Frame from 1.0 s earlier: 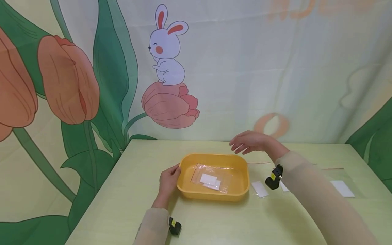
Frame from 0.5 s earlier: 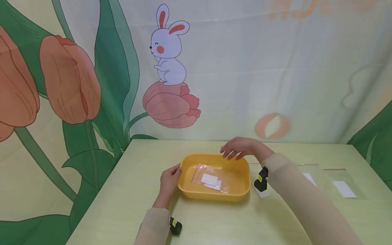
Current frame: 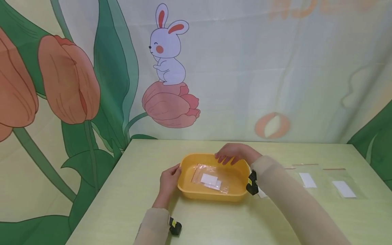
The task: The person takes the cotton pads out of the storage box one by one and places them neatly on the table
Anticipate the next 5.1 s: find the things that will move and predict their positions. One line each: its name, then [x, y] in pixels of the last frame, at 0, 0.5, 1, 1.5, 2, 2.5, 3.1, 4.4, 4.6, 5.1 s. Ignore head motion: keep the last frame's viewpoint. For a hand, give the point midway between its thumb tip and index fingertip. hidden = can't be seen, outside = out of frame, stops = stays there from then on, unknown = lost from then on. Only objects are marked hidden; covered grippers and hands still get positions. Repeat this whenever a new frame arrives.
clear zip bag with white cotton pad: [210, 176] [210, 176] [209, 177] [208, 178] [207, 180] [208, 177] [208, 172] [207, 166] [208, 164] [212, 163]
right hand: [210, 154] [208, 159] [208, 162] [207, 165] [207, 169] [207, 165] [205, 159] [204, 153] [204, 152] [210, 152]

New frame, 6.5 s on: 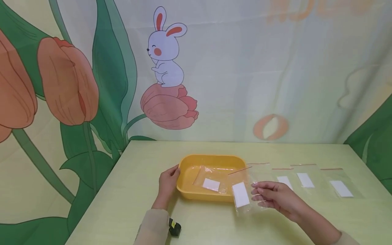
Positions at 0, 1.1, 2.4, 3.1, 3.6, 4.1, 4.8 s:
clear zip bag with white cotton pad: [244, 192] [270, 220] [266, 221] stops
right hand: [243, 181] [263, 207] [264, 210] [265, 200] [256, 181] [243, 162] [223, 151]

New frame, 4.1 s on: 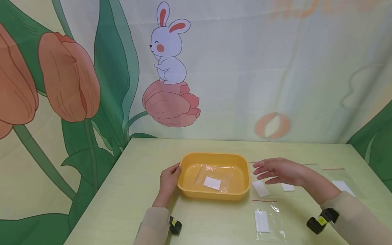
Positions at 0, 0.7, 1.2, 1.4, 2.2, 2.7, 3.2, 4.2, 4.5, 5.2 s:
right hand: [245, 161] [225, 150] [213, 151] [211, 152] [208, 162] [206, 166] [206, 168] [205, 168] [205, 167] [205, 163]

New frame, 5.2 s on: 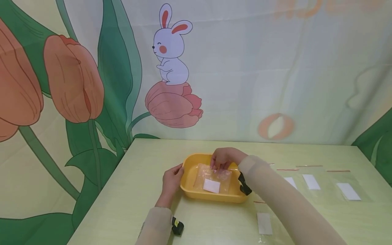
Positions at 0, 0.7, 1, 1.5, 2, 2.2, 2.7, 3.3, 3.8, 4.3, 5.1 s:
clear zip bag with white cotton pad: [213, 180] [215, 176] [215, 173] [219, 169] [233, 168] [238, 170] [257, 175] [283, 191] [298, 209] [299, 215] [302, 224]
right hand: [208, 164] [208, 160] [209, 157] [216, 154] [231, 154] [236, 156] [253, 163] [277, 177] [291, 194] unknown

